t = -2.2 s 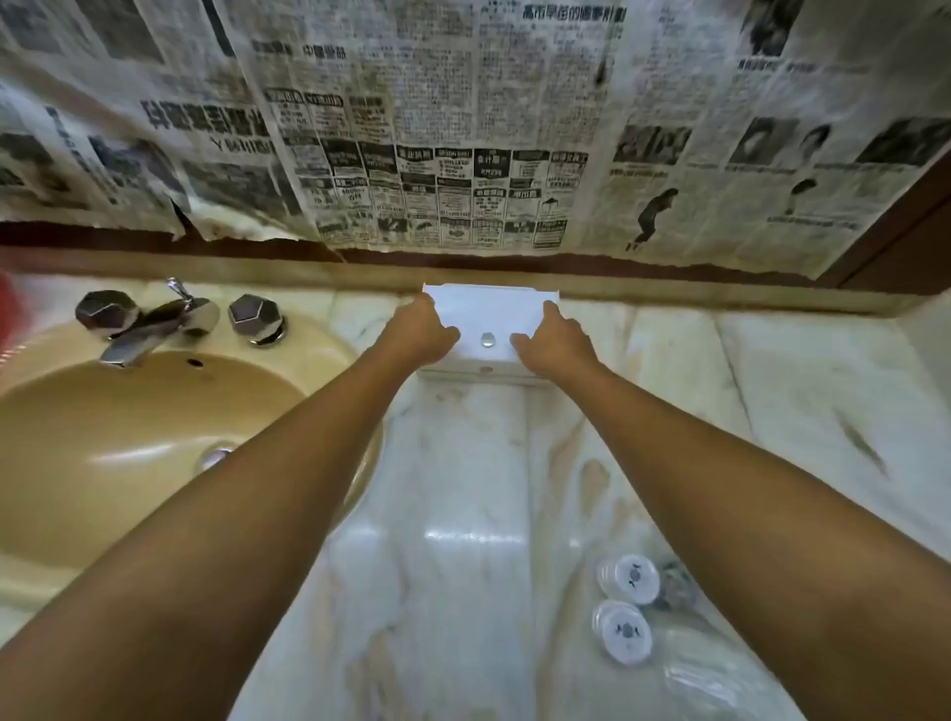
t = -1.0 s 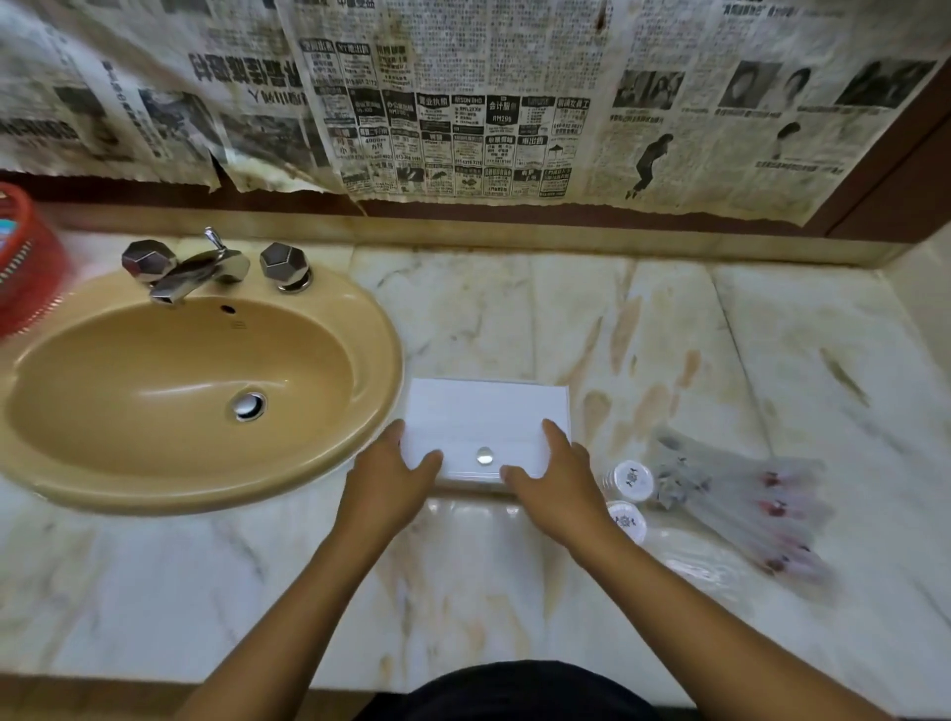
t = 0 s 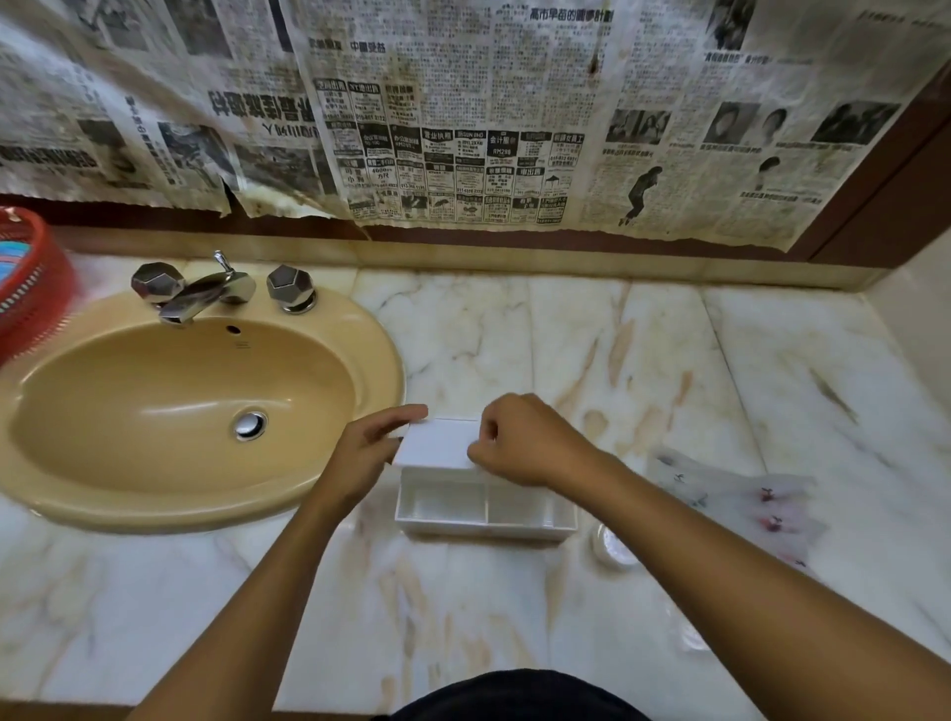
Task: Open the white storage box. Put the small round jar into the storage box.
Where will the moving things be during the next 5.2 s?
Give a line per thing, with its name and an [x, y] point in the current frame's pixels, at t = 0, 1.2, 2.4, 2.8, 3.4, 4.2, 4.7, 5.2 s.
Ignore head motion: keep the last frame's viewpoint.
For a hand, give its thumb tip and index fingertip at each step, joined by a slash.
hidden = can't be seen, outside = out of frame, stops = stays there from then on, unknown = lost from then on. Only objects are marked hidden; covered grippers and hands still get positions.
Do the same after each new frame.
white storage box: [484, 488] [486, 462] [492, 453] [493, 453] [485, 460] [486, 458] stops
small round white jar: [617, 549] hidden hidden [428, 496] [429, 506] [429, 506] hidden hidden
small round white jar: hidden hidden [618, 538] [618, 538] [588, 520] [545, 493] [499, 497] [460, 500]
left hand: [403, 446]/[426, 417] [427, 392]/[424, 420] [427, 394]/[408, 431] stops
right hand: [476, 443]/[494, 452] [624, 536]/[596, 502] [427, 498]/[428, 504] [429, 498]/[429, 502] [599, 506]/[594, 488] [528, 497]/[540, 489] [426, 497]/[428, 499] [416, 491]/[422, 502]

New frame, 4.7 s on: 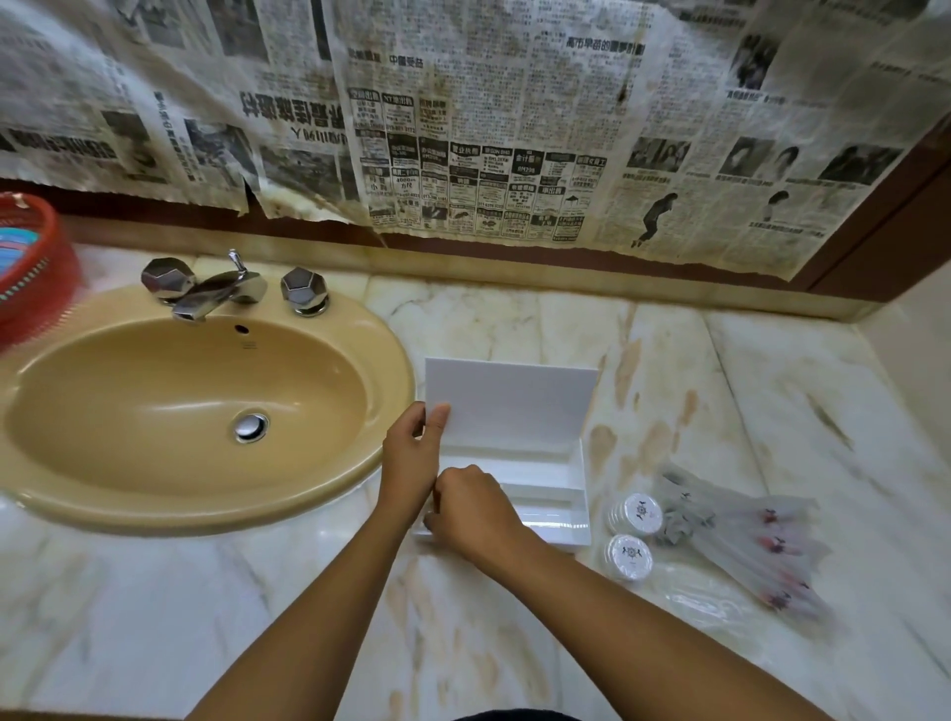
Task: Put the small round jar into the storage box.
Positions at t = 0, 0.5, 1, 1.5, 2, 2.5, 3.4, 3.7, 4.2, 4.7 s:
small round white jar: [516, 510] [474, 512] [437, 514] [437, 514] [437, 514] [437, 514] hidden hidden hidden hidden
small round white jar: [630, 557] [630, 557] [630, 557] [578, 539] [524, 520] [467, 500] [437, 502] [439, 511] stops
right hand: [440, 507]/[442, 509] [430, 501]/[435, 512] [475, 485]/[472, 483] [620, 532]/[612, 515] [626, 545]/[621, 539] [465, 505]/[480, 508] [438, 505]/[443, 517] [475, 495]/[478, 494] [626, 539]/[607, 523] [638, 557]/[603, 524]

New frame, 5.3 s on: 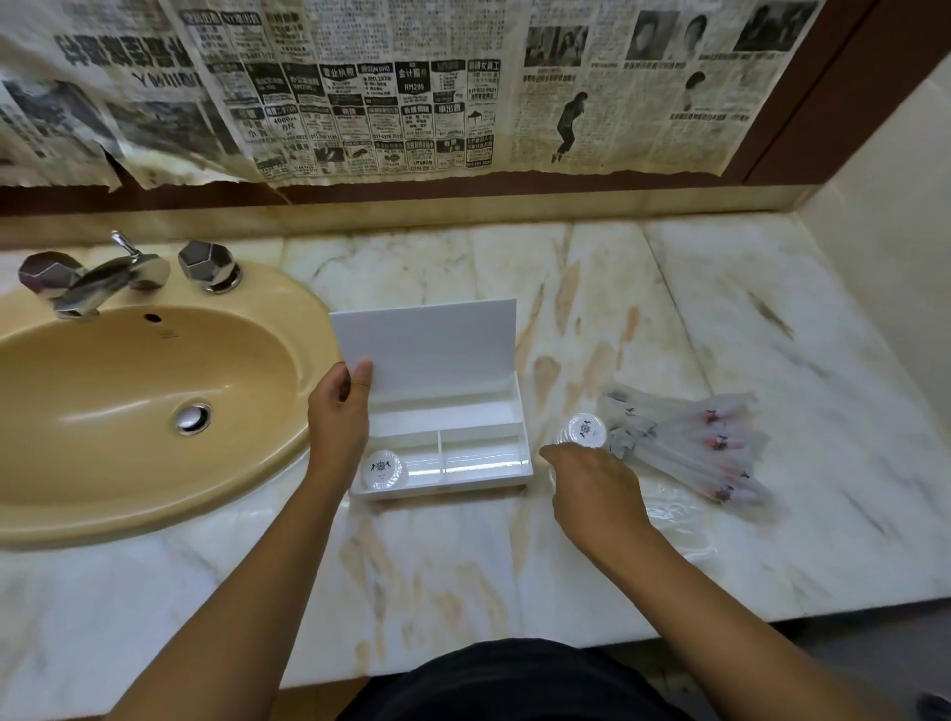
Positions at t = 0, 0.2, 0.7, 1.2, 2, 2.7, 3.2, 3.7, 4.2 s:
small round white jar: hidden [537, 449] [370, 465] [375, 469] [379, 469] [379, 469] [379, 469] [379, 469] hidden
small round white jar: hidden hidden [563, 480] [563, 480] hidden hidden hidden [485, 419] [377, 469]
right hand: [577, 483]/[550, 473] [535, 457]/[521, 435] [377, 460]/[379, 458] [396, 464]/[389, 464] [570, 467]/[543, 457] [574, 482]/[540, 456] [575, 489]/[547, 481] [489, 413]/[484, 405] [408, 457]/[390, 462]

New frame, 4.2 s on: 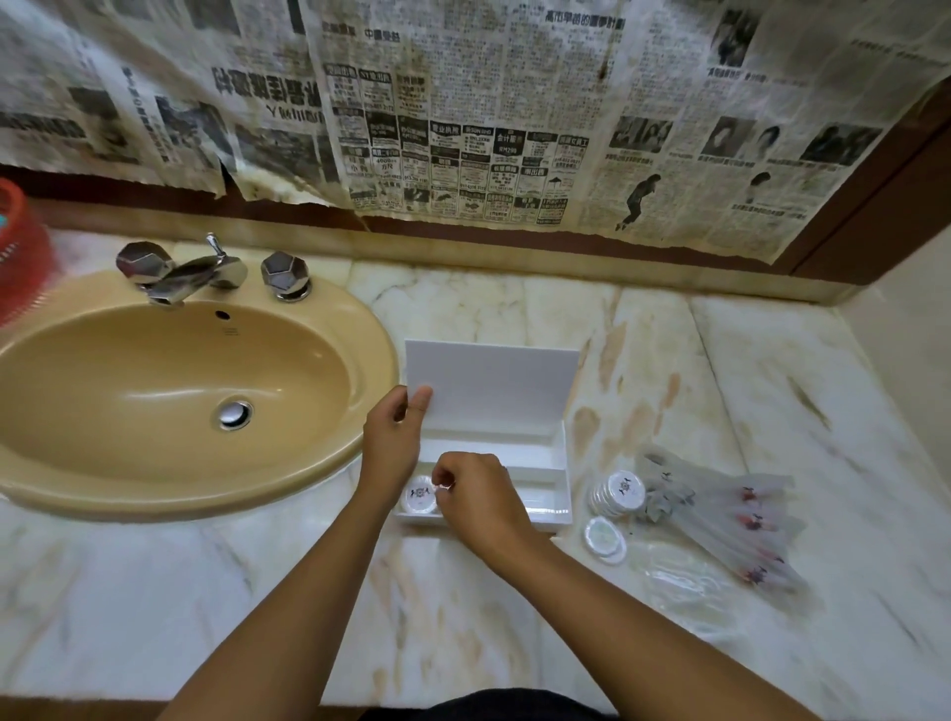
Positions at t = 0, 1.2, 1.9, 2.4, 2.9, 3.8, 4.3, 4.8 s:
small round white jar: [602, 537] [595, 533] [560, 479] [422, 483] stops
small round white jar: hidden hidden hidden [609, 544] [609, 544] [604, 541] [582, 529] [577, 523]
right hand: [454, 486]/[435, 488] [615, 543]/[583, 511] [541, 475]/[553, 449] [404, 486]/[417, 464] [438, 488]/[430, 489] [618, 541]/[599, 518] [574, 528]/[581, 508] [580, 524]/[576, 512]

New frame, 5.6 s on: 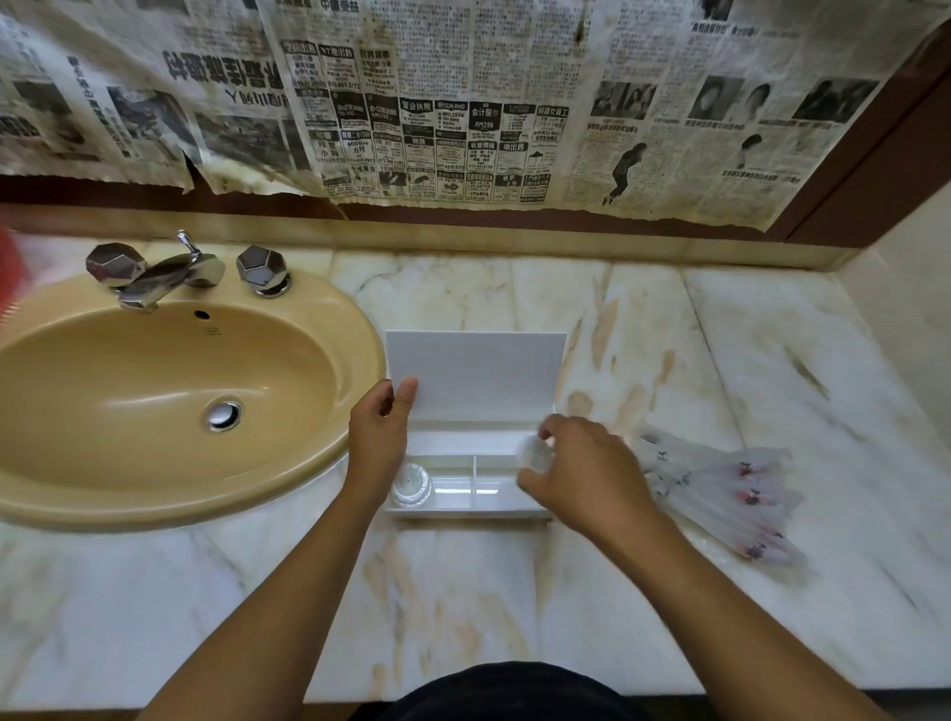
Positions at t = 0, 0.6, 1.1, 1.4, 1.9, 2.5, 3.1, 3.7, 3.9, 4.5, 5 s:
small round white jar: [535, 453] [414, 477] stops
small round white jar: [621, 472] [621, 472] [621, 472] [621, 472] [570, 464] [494, 452] [438, 487] [453, 492] stops
small round white jar: hidden hidden hidden hidden hidden [617, 472] [617, 472] [617, 472] [614, 469] [605, 460] [482, 455]
right hand: [522, 462]/[538, 434] [426, 474]/[435, 463] [413, 478]/[426, 464] [526, 416]/[513, 400] [621, 472]/[606, 451] [479, 458]/[493, 439] [446, 481]/[449, 467] [469, 451]/[460, 446] [557, 426]/[543, 411] [605, 469]/[596, 438] [467, 474]/[475, 438]

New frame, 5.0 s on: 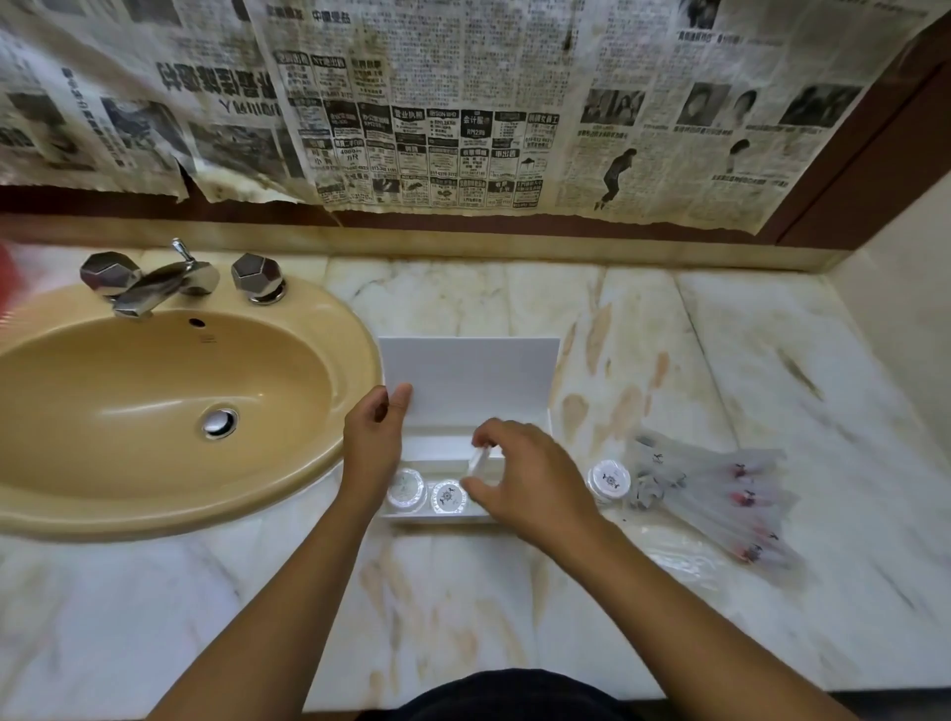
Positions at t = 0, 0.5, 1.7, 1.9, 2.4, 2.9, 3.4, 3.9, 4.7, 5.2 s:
small round white jar: [478, 459] [439, 493] [449, 493] [449, 493] [449, 493] [449, 493] hidden hidden hidden hidden
small round white jar: [609, 479] [609, 479] [609, 479] [609, 476] [607, 470] [528, 450] [429, 493] [436, 496] [441, 497] [450, 495]
right hand: [463, 479]/[472, 443] [433, 492]/[445, 480] [514, 433]/[501, 421] [576, 440]/[561, 416] [616, 478]/[601, 447] [514, 452]/[522, 424] [447, 482]/[440, 474] [461, 488]/[449, 483] [473, 479]/[452, 472] [542, 439]/[531, 427]

